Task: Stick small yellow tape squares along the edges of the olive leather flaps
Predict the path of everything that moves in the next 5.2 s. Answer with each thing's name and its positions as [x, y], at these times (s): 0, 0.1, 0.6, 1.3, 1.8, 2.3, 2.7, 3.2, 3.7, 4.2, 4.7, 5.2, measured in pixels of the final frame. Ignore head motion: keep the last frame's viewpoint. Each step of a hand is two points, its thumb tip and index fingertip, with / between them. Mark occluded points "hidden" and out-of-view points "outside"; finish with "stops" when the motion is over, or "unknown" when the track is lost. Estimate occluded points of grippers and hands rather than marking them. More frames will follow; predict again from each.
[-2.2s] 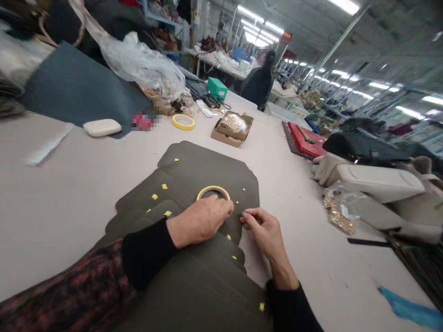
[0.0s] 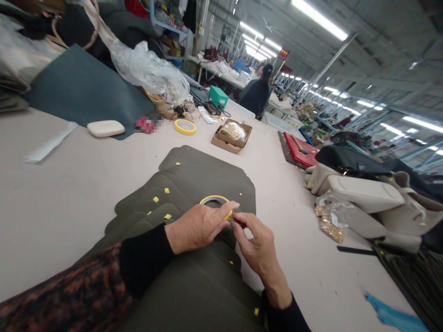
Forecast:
yellow tape roll: [215, 206] [215, 206] [214, 199] [207, 197] [205, 199] [210, 198] [213, 206] [217, 206] [221, 203] [216, 201] stops
left hand: [227, 222]/[237, 206] [227, 224]/[237, 208] [224, 216]/[225, 220] [215, 214]/[219, 217] [214, 216]/[217, 219] [216, 215]/[221, 218] [227, 221]/[239, 208] [225, 222]/[227, 223] [232, 218]/[229, 221] [223, 220]/[227, 220] stops
right hand: [238, 226]/[231, 220] [237, 225]/[229, 225] [236, 216]/[233, 218] [235, 212]/[231, 214] [237, 218]/[232, 218] [234, 223]/[230, 227] [242, 224]/[237, 217] [238, 225]/[231, 226] [249, 214]/[248, 217] [244, 221]/[243, 227] [240, 225]/[237, 230] [243, 231]/[237, 231]

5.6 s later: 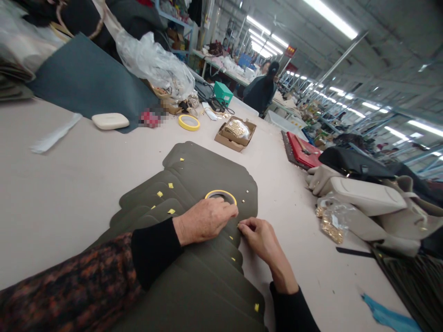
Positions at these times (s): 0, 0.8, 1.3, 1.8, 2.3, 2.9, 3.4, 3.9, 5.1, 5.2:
left hand: [229, 217]/[231, 219] [228, 215]/[237, 210] [236, 215]/[234, 219] [223, 216]/[225, 219] [226, 214]/[226, 217] [229, 214]/[233, 217] [232, 217]/[242, 205] [238, 218]/[236, 223] [230, 214]/[234, 216] [231, 214]/[233, 217]
right hand: [242, 225]/[239, 229] [241, 219]/[236, 221] [247, 209]/[246, 213] [243, 207]/[241, 211] [250, 207]/[247, 206] [243, 220]/[238, 224] [240, 219]/[234, 221] [246, 212]/[243, 215] [246, 222]/[242, 225] [246, 222]/[243, 216]

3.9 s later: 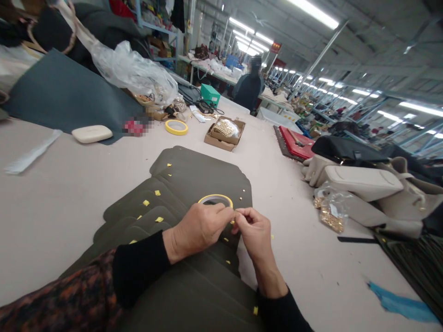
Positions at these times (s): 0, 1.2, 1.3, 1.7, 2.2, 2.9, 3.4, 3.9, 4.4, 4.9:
left hand: [227, 220]/[227, 225] [222, 217]/[226, 218] [223, 216]/[226, 219] [224, 219]/[227, 222] [227, 213]/[235, 213] [228, 216]/[231, 213] [227, 208]/[228, 212] [221, 214]/[223, 218] [222, 214]/[224, 217] [226, 210]/[227, 213]
right hand: [237, 213]/[235, 216] [240, 222]/[236, 227] [240, 222]/[237, 217] [242, 227]/[237, 229] [240, 221]/[238, 229] [239, 216]/[233, 219] [241, 201]/[240, 205] [239, 199]/[237, 201] [241, 203]/[237, 203] [238, 218]/[235, 224]

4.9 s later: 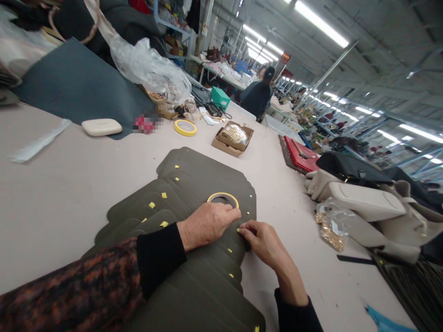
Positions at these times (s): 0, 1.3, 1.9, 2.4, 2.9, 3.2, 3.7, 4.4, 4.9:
yellow tape roll: [223, 203] [228, 207] [221, 201] [222, 205] [225, 207] [225, 208] [227, 207] [226, 208] [227, 211]
left hand: [233, 220]/[233, 222] [238, 222]/[236, 227] [229, 218]/[231, 221] [231, 222]/[232, 224] [238, 223]/[249, 210] [236, 223]/[246, 211] [237, 222]/[235, 227] [235, 230]/[236, 229] [236, 233]/[240, 232]
right hand: [242, 229]/[239, 234] [254, 212]/[253, 215] [249, 212]/[248, 210] [249, 214]/[246, 215] [250, 222]/[245, 217] [245, 225]/[238, 226] [245, 221]/[243, 226] [255, 219]/[252, 220] [248, 237]/[247, 243]

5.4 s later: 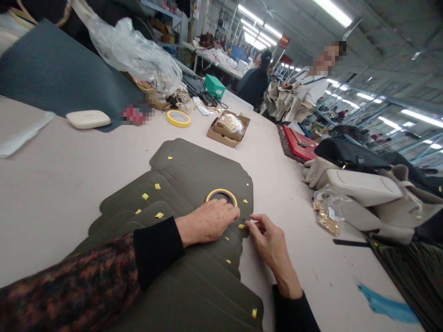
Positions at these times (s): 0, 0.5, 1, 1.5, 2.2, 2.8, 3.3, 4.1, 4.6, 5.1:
yellow tape roll: [221, 200] [222, 199] [225, 195] [238, 182] [237, 195] [234, 196] [228, 194] [227, 195] [228, 195] [232, 194]
left hand: [231, 220]/[232, 222] [233, 219]/[234, 221] [233, 211]/[239, 213] [247, 199]/[254, 196] [245, 210]/[254, 197] [245, 209]/[245, 212] [239, 211]/[238, 213] [237, 213]/[237, 215] [238, 213]/[238, 215] [243, 208]/[256, 195]
right hand: [248, 223]/[248, 218] [243, 224]/[240, 227] [256, 212]/[250, 205] [250, 213]/[241, 207] [256, 213]/[251, 207] [256, 213]/[250, 213] [254, 213]/[252, 218] [249, 218]/[247, 208] [246, 219]/[243, 221] [256, 211]/[251, 205]

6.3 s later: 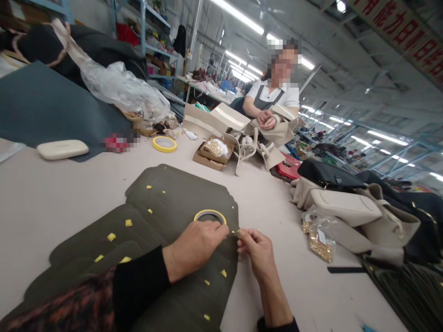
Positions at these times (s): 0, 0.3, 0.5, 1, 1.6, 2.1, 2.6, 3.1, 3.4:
left hand: [222, 237]/[222, 240] [217, 240]/[218, 244] [215, 242]/[218, 246] [208, 244]/[217, 244] [214, 237]/[218, 243] [223, 237]/[235, 222] [218, 233]/[220, 239] [219, 237]/[219, 241] [213, 235]/[217, 239]
right hand: [239, 229]/[238, 234] [234, 232]/[233, 239] [233, 232]/[230, 238] [234, 233]/[230, 237] [231, 238]/[228, 246] [232, 238]/[227, 230] [231, 240]/[225, 240] [238, 230]/[236, 235] [234, 231]/[231, 237]

